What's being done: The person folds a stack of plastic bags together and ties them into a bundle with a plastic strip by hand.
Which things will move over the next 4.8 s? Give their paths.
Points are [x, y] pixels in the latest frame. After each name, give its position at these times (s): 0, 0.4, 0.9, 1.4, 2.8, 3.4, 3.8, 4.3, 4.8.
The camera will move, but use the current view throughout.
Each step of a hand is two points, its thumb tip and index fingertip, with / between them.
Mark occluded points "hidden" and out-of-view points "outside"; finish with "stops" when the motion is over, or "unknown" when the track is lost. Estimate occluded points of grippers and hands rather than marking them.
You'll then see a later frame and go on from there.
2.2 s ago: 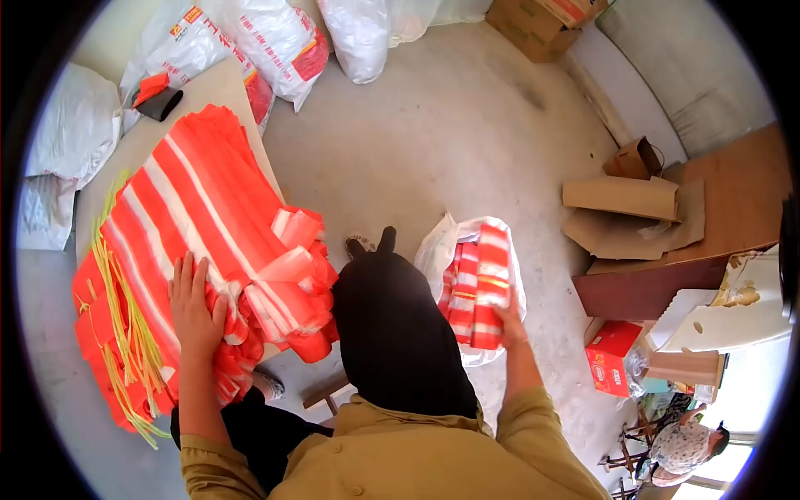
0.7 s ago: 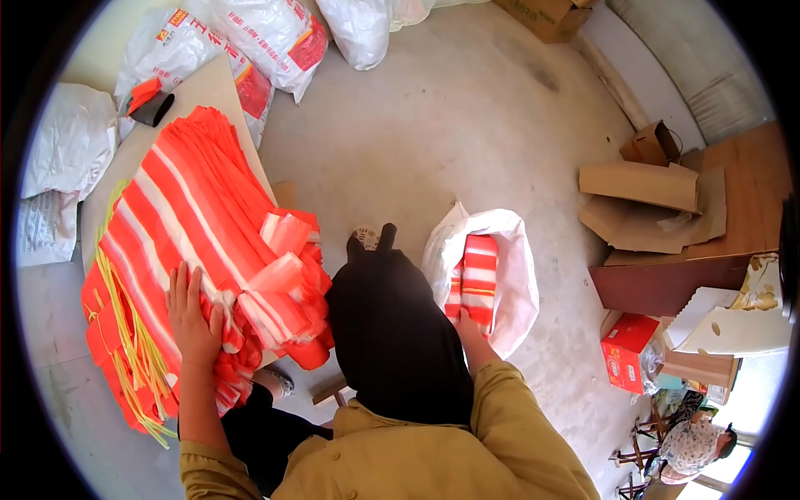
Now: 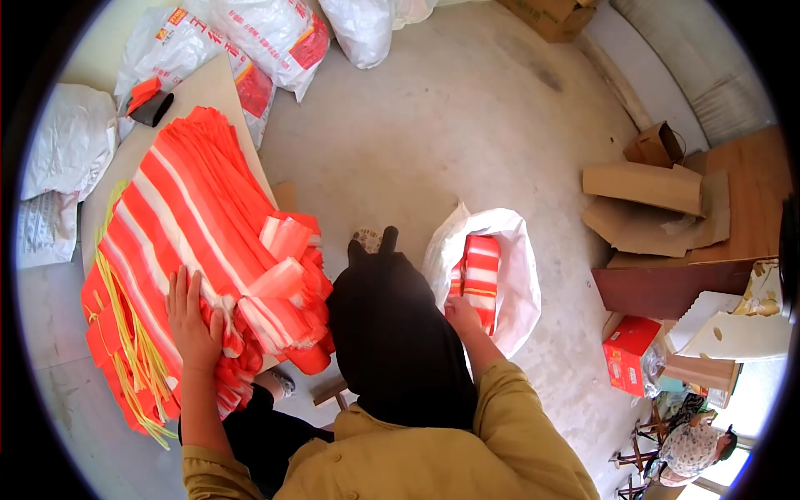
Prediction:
untied stack of red-and-white striped plastic bags: [194, 237] [194, 237] [194, 237] [194, 237] [191, 241] [187, 253] [189, 256] stops
left hand: [212, 309]/[195, 272] [211, 309]/[194, 273] [218, 322]/[196, 290] [189, 333]/[170, 305] [132, 355]/[130, 341] [152, 367]/[137, 348] [162, 391]/[164, 364] [146, 385]/[184, 381] [158, 387]/[194, 391]
right hand: [446, 312]/[445, 302] [452, 310]/[448, 299] [469, 261]/[469, 256] [213, 310]/[197, 275] [188, 301]/[181, 300] [189, 324]/[180, 318] [199, 332]/[187, 330] [209, 339]/[191, 339] [210, 338]/[193, 340]

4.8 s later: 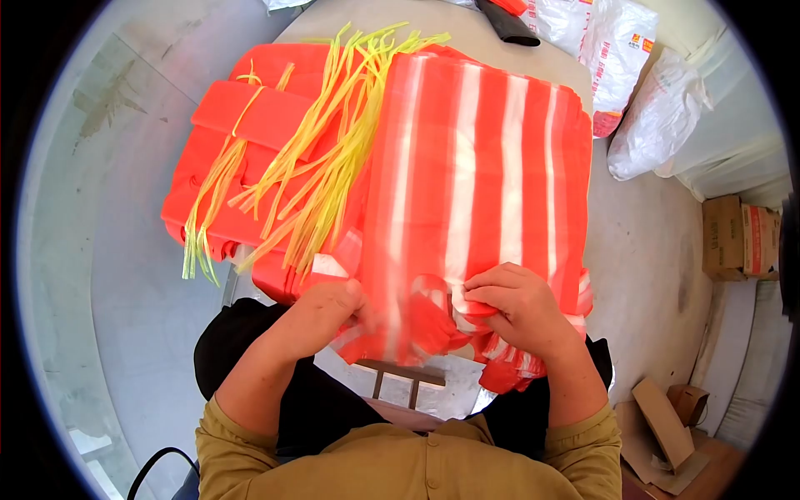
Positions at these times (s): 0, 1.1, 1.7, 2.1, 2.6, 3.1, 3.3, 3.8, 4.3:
left hand: [354, 284]/[376, 317] [378, 315]/[386, 279] [373, 290]/[386, 272] [349, 269]/[386, 287] [345, 271]/[382, 291] [342, 268]/[384, 289] [346, 269]/[383, 291] [377, 318]/[381, 293] [390, 326]/[399, 279]
right hand: [488, 310]/[472, 296] [485, 312]/[473, 291] [479, 254]/[471, 213] [415, 331]/[400, 320] [401, 335]/[374, 315] [394, 318]/[379, 305] [393, 325]/[383, 317] [467, 329]/[465, 294] [432, 356]/[419, 348]

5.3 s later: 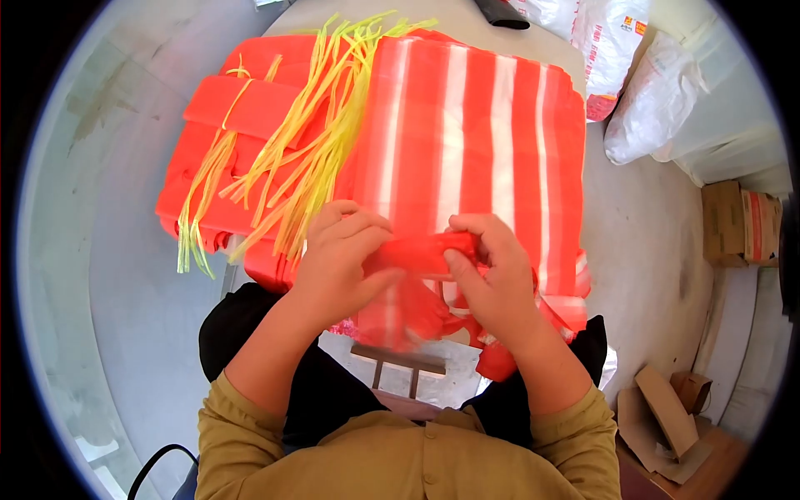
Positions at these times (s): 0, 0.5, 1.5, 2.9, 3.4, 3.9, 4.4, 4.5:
untied stack of red-and-white striped plastic bags: [465, 169] [472, 161] [493, 169] [511, 169] [483, 160] [481, 153] stops
left hand: [394, 271]/[387, 238] [418, 233]/[425, 210] [461, 244]/[469, 227] [458, 237]/[469, 231] [445, 279]/[465, 269] [440, 286]/[458, 275] [449, 281]/[467, 272] [454, 282]/[470, 272]
right hand: [452, 256]/[453, 222] [477, 242]/[473, 223] [587, 245]/[587, 230] [618, 326]/[561, 306] [544, 289]/[527, 256] [504, 250]/[488, 240] [494, 236]/[490, 217] [492, 238]/[489, 219]

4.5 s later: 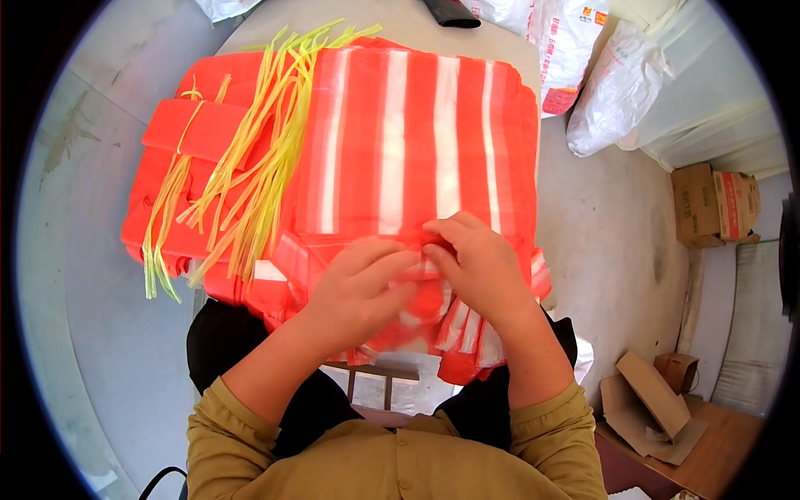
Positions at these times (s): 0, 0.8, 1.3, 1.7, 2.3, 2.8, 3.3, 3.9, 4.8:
untied stack of red-and-white striped plastic bags: [416, 159] [415, 157] [414, 154] [413, 160] [413, 190] stops
left hand: [397, 294]/[411, 284] [407, 265]/[411, 246] [387, 262]/[405, 236] [362, 265]/[379, 238] [324, 257]/[313, 253] [326, 245]/[315, 234] [302, 261]/[292, 233] [298, 273]/[292, 239] [305, 269]/[302, 241]
right hand: [434, 247]/[431, 228] [437, 279]/[428, 262] [450, 259]/[433, 238] [452, 263]/[439, 246] [451, 246]/[451, 237] [513, 271]/[514, 237] [520, 249]/[521, 232] [522, 246]/[524, 231] [529, 239]/[529, 225]

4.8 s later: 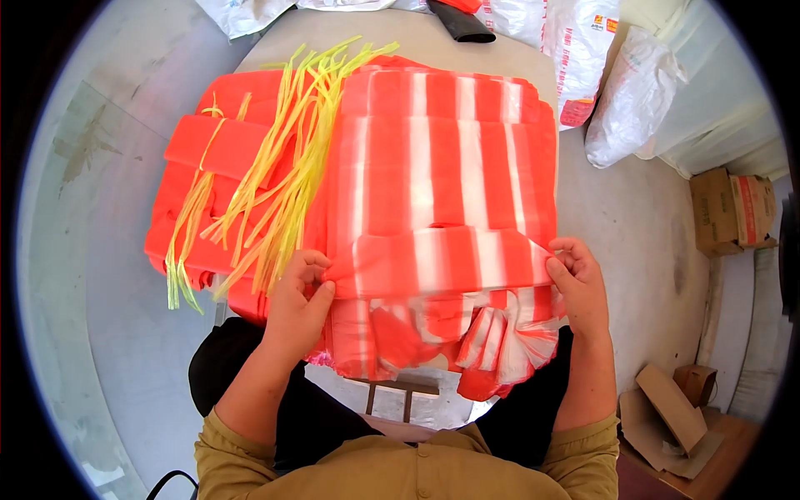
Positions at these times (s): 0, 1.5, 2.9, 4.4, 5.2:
untied stack of red-and-white striped plastic bags: [440, 212] [435, 236] [434, 238] [439, 250] [438, 242]
left hand: [328, 288]/[326, 261] [342, 290]/[347, 276] [329, 247]/[326, 217] [334, 233]/[327, 211] [411, 269]/[427, 229]
right hand: [548, 258]/[548, 244] [535, 289]/[528, 278] [535, 218]/[539, 209] [543, 228]/[540, 218] [460, 259]/[441, 226]

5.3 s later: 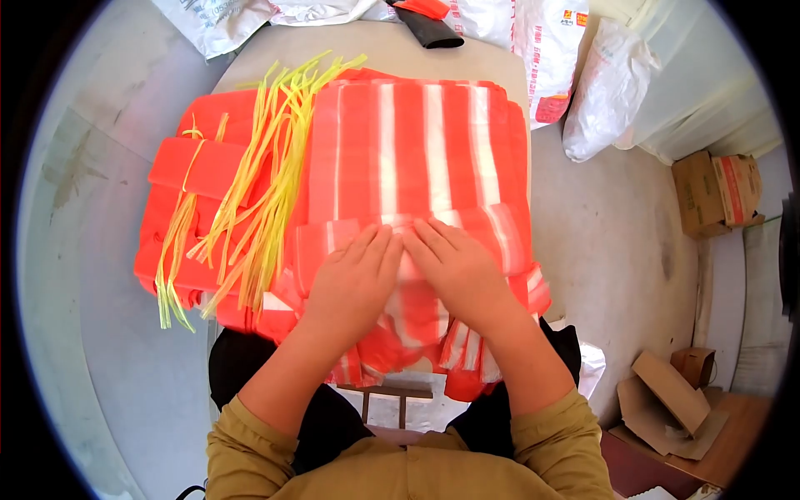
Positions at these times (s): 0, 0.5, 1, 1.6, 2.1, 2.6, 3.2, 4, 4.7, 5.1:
untied stack of red-and-white striped plastic bags: [410, 247] [472, 203] [431, 245] [429, 236] [428, 223] [431, 220] [428, 228] [414, 240] [404, 238] [416, 239]
left hand: [382, 272]/[395, 238] [380, 296]/[387, 250] [397, 290]/[387, 223] [424, 305]/[415, 224] [426, 308]/[439, 251] [428, 308]/[440, 260] [443, 356]/[449, 290] [393, 329]/[387, 275] [412, 303]/[385, 231] [339, 260]/[319, 207]
right hand: [431, 262]/[411, 234] [587, 224]/[614, 185] [471, 240]/[474, 230] [423, 282]/[441, 285] [424, 244]/[453, 246] [409, 278]/[397, 222] [416, 237]/[419, 190] [437, 215]/[456, 166] [414, 285]/[444, 208] [421, 284]/[456, 205]

